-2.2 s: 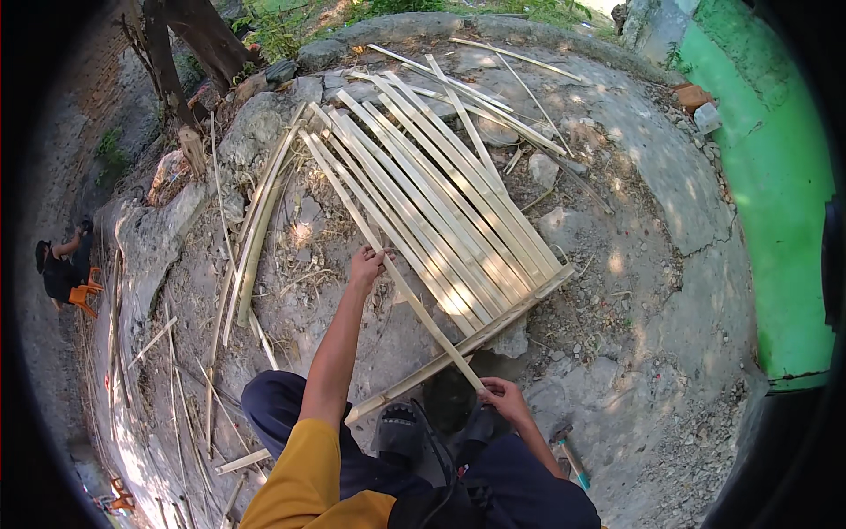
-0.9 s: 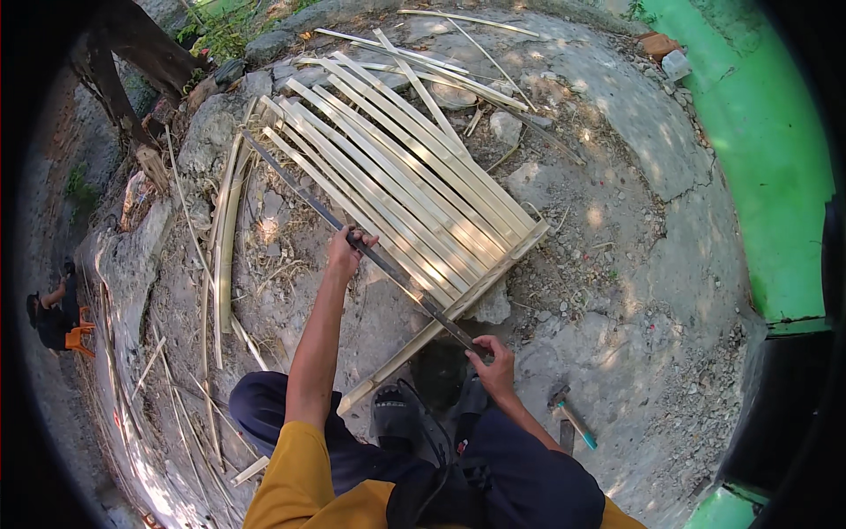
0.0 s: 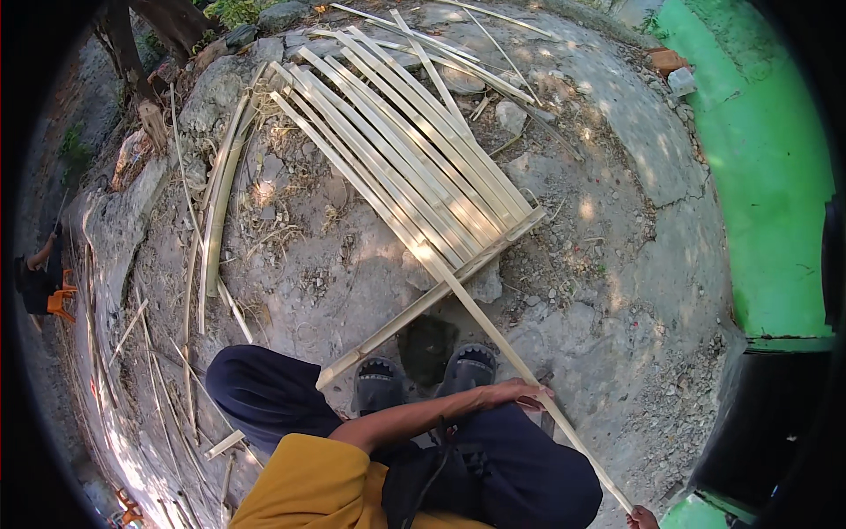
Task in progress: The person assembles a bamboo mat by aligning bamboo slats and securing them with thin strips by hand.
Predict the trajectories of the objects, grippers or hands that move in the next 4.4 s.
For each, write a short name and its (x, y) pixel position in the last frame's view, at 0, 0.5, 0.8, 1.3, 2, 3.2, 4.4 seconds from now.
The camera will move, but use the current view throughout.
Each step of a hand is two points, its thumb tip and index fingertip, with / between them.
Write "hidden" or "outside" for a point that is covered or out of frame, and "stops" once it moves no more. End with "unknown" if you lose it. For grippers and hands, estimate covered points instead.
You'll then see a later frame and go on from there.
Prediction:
long bamboo slat: (476, 312) (549, 424) (541, 408) (529, 405) (524, 402) (488, 354) (450, 307)
left hand: (544, 386)/(552, 390) (536, 387)/(547, 398) (521, 366)/(532, 378) (513, 364)/(523, 377) (503, 367)/(510, 375) (415, 303)/(410, 308) (416, 301)/(411, 308)
right hand: (630, 512)/(629, 505) (636, 525)/(638, 519) (633, 511)/(635, 506) (617, 507)/(620, 503) (545, 421)/(558, 402) (487, 360)/(494, 340) (522, 396)/(528, 386)

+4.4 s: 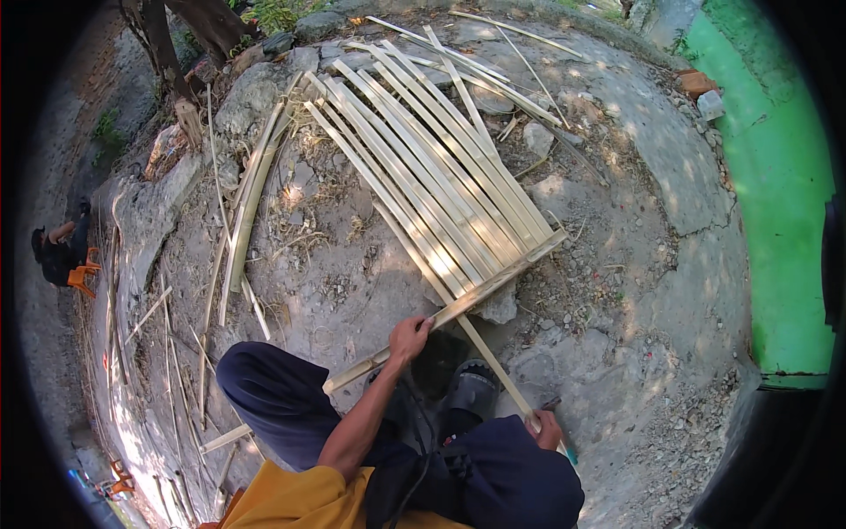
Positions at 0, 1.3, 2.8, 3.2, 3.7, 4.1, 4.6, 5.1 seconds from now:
long bamboo slat: (465, 324) (407, 248) (394, 232) (388, 226) (392, 227) (379, 214) (368, 209) (374, 204)
left hand: (431, 315)/(426, 322) (441, 306)/(436, 304) (419, 265)/(418, 266) (413, 260)/(410, 260) (405, 248)/(402, 244) (392, 232)/(386, 226) (383, 220)/(379, 220) (404, 238)/(403, 239)
right hand: (527, 417)/(534, 408) (496, 370)/(500, 361) (487, 347)/(489, 344) (481, 343)/(482, 339) (483, 341)/(482, 337) (466, 338)/(464, 332) (452, 322)/(452, 316) (464, 320)/(462, 316)

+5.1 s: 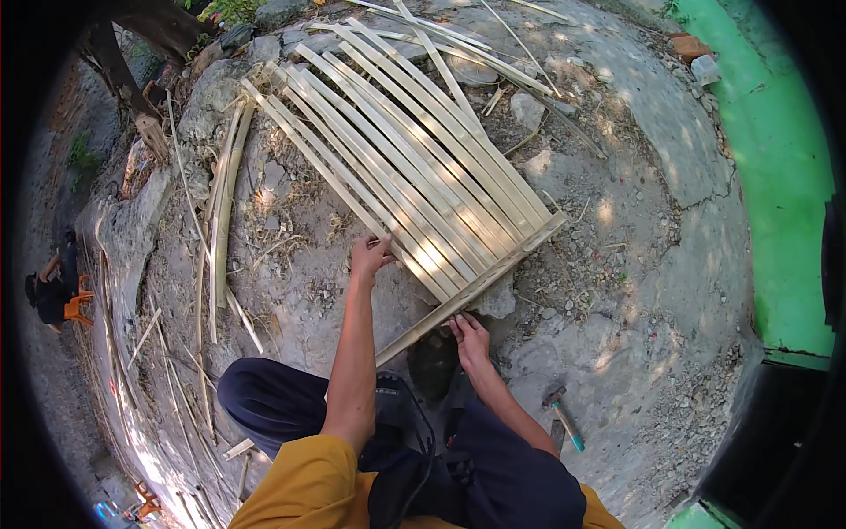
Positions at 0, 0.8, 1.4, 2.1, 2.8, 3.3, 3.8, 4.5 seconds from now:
long bamboo slat: (349, 198) (352, 199) (350, 200) (350, 202) (357, 182) stops
left hand: (386, 231)/(385, 232) (422, 282)/(407, 284) (428, 276)/(417, 275) (427, 277)/(412, 278) (433, 253)/(417, 252) (424, 240)/(415, 246) (427, 240)/(418, 245) (428, 241)/(413, 239)
right hand: (458, 313)/(456, 308) (456, 309)/(455, 304) (468, 307)/(463, 304) (491, 264)/(507, 263) (507, 245)/(525, 242) (487, 288)/(496, 284) (477, 296)/(484, 290) (476, 296)/(484, 291)

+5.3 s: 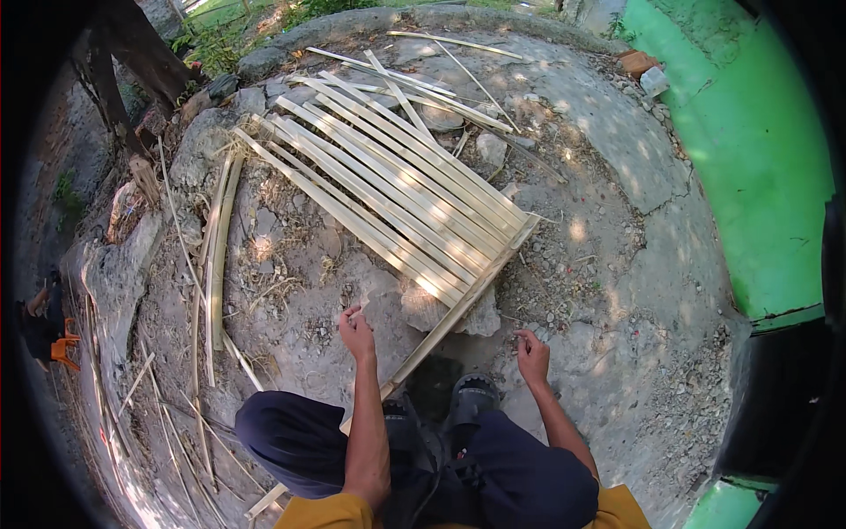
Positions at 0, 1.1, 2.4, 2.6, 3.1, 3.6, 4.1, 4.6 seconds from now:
black plastic bag: hidden hidden hidden hidden hidden hidden (355, 256) (310, 307)
left hand: (361, 310)/(358, 304) (407, 311)/(408, 305) (389, 318)/(387, 316) (378, 294)/(379, 289) (389, 253)/(388, 248) (381, 244)/(385, 239) (354, 261)/(349, 263) (286, 334)/(279, 339)
right hand: (519, 339)/(517, 329) (588, 412)/(583, 405) (522, 340)/(516, 336) (511, 326)/(506, 320) (503, 316)/(500, 307) (497, 300)/(500, 292) stops

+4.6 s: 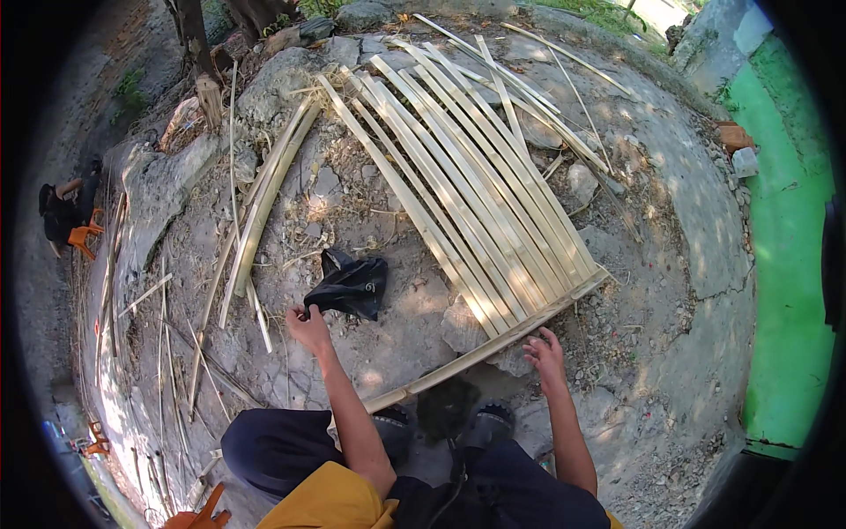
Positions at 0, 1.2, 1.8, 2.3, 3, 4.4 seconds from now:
small nail: hidden hidden (493, 347) (504, 369) (504, 342) (496, 339)
left hand: (314, 303)/(306, 307) (344, 285)/(346, 277) (479, 342)/(471, 298) (502, 370)/(513, 331) (482, 343)/(482, 331) (495, 342)/(497, 334)
right hand: (534, 337)/(539, 326) (545, 366)/(544, 356) (510, 367)/(516, 344) (507, 374)/(512, 355) (511, 341)/(510, 334) (503, 344)/(503, 337)

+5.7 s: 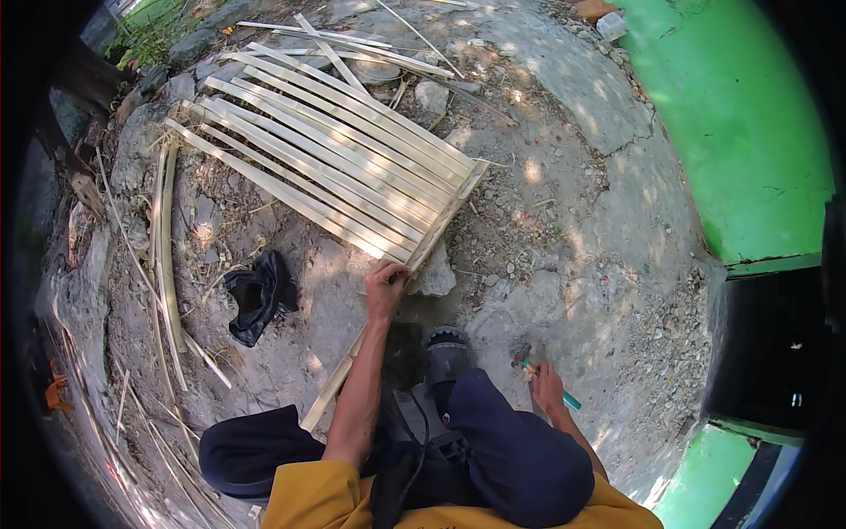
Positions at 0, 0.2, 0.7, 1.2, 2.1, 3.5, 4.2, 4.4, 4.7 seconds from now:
hammer with teal handle: (545, 380) (525, 345) (434, 286) (433, 291) (431, 285) (435, 288) (441, 284) (446, 285) (436, 290)
left hand: (407, 269)/(406, 264) (404, 270)/(403, 265) (406, 271)/(406, 266) (408, 270)/(408, 266) (407, 269)/(406, 266) (409, 273)/(405, 268) (410, 274)/(402, 267) (408, 282)/(394, 276) (408, 283)/(394, 279)
right hand: (533, 371)/(539, 362) (521, 344)/(524, 336) (434, 292)/(436, 276) (432, 293)/(433, 278) (431, 292)/(431, 276) (431, 293)/(434, 278) (437, 290)/(440, 277) (441, 291)/(444, 279) (434, 294)/(436, 282)

